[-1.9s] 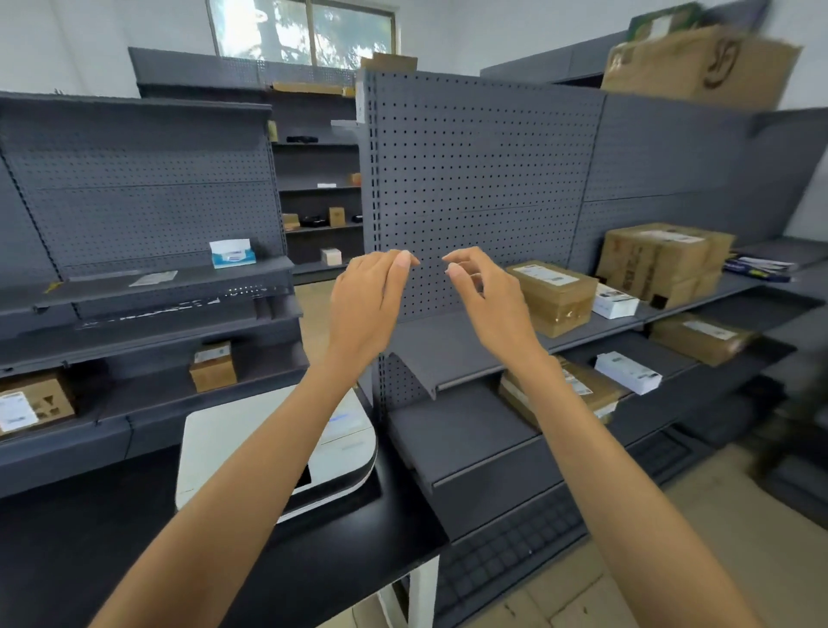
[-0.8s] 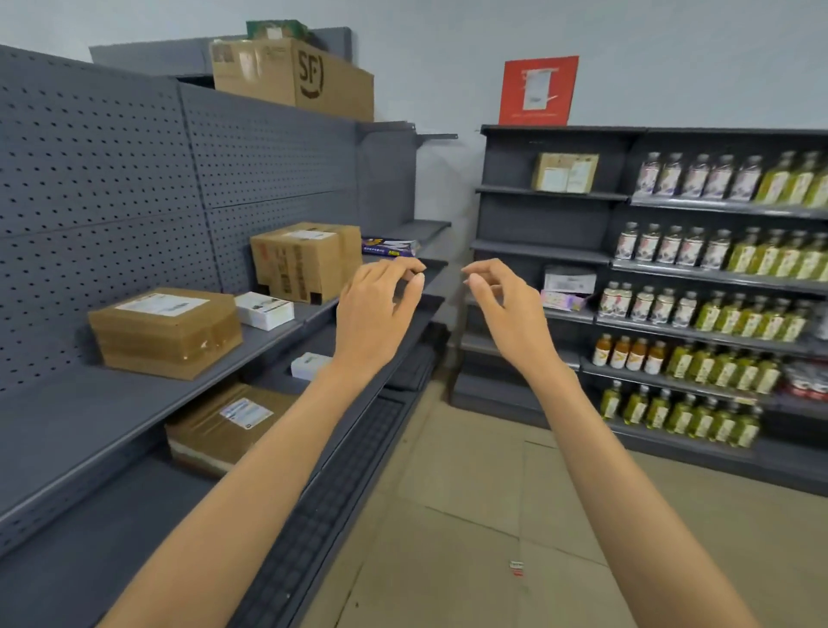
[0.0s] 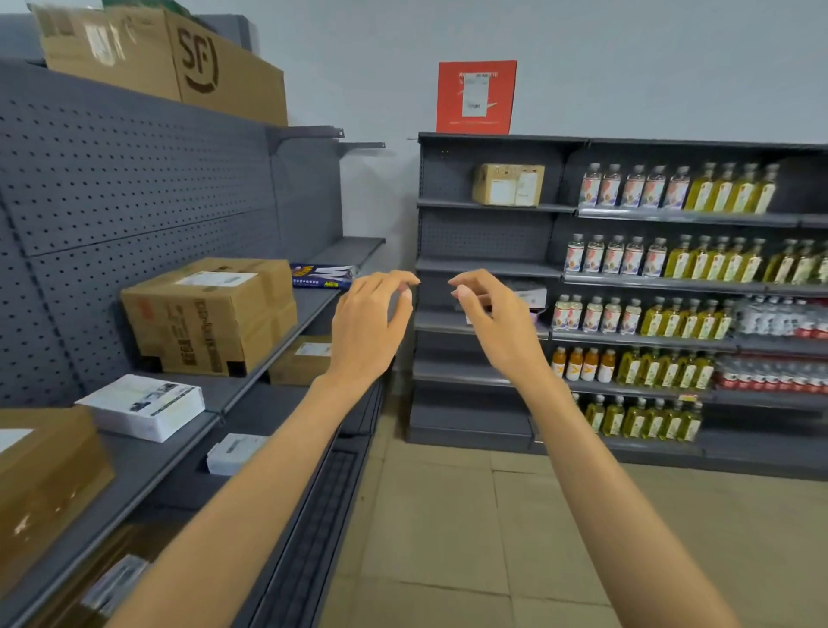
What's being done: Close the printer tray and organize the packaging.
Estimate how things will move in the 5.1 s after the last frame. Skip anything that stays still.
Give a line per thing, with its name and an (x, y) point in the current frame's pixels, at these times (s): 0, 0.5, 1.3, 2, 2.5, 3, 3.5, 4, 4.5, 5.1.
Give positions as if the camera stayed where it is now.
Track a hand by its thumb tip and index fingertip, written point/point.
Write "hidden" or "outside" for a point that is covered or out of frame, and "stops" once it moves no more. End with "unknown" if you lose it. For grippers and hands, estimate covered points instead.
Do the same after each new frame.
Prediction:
left hand: (403, 290)/(413, 281) (414, 281)/(423, 274) (455, 243)/(461, 240) (421, 216)/(426, 214) (397, 220)/(400, 218) (385, 214)/(387, 212) (371, 219)/(371, 218) (338, 214)/(337, 213) (320, 218)/(318, 218) (335, 242)/(332, 242)
right hand: (463, 289)/(453, 285) (454, 284)/(447, 283) (482, 247)/(476, 249) (439, 218)/(435, 219) (414, 217)/(410, 218) (400, 210)/(396, 212) (384, 217)/(381, 218) (348, 211)/(343, 213) (325, 213)/(320, 215) (338, 234)/(335, 235)

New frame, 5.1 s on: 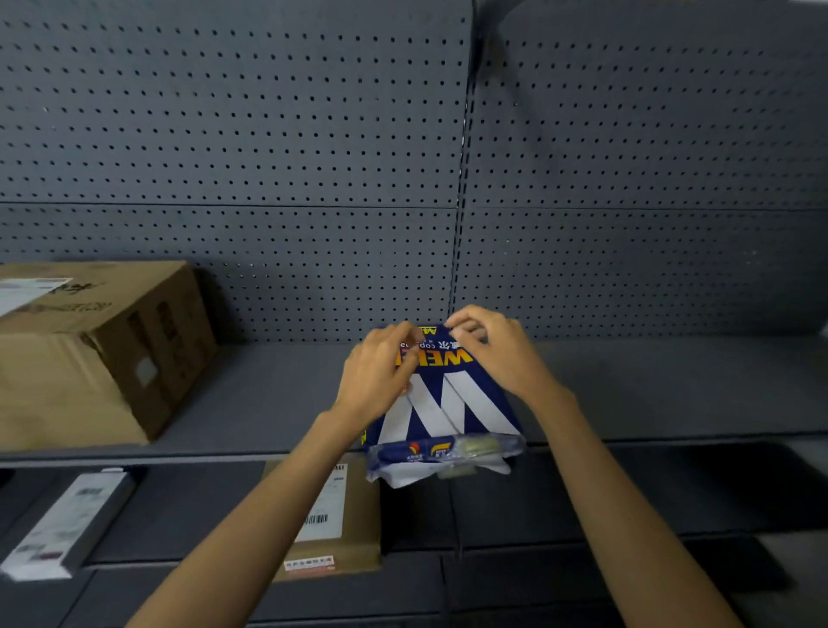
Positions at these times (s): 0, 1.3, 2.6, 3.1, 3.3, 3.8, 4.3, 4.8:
left hand: (414, 347)/(417, 341) (364, 470)/(394, 450) (408, 484)/(399, 464) (418, 444)/(392, 450) (419, 432)/(394, 447) (417, 414)/(392, 435) (409, 411)/(387, 432) (401, 415)/(385, 417)
right hand: (458, 330)/(448, 329) (522, 464)/(490, 456) (485, 474)/(483, 439) (484, 453)/(490, 442) (486, 467)/(465, 452) (466, 475)/(447, 428) (434, 466)/(435, 418) (412, 463)/(419, 407)

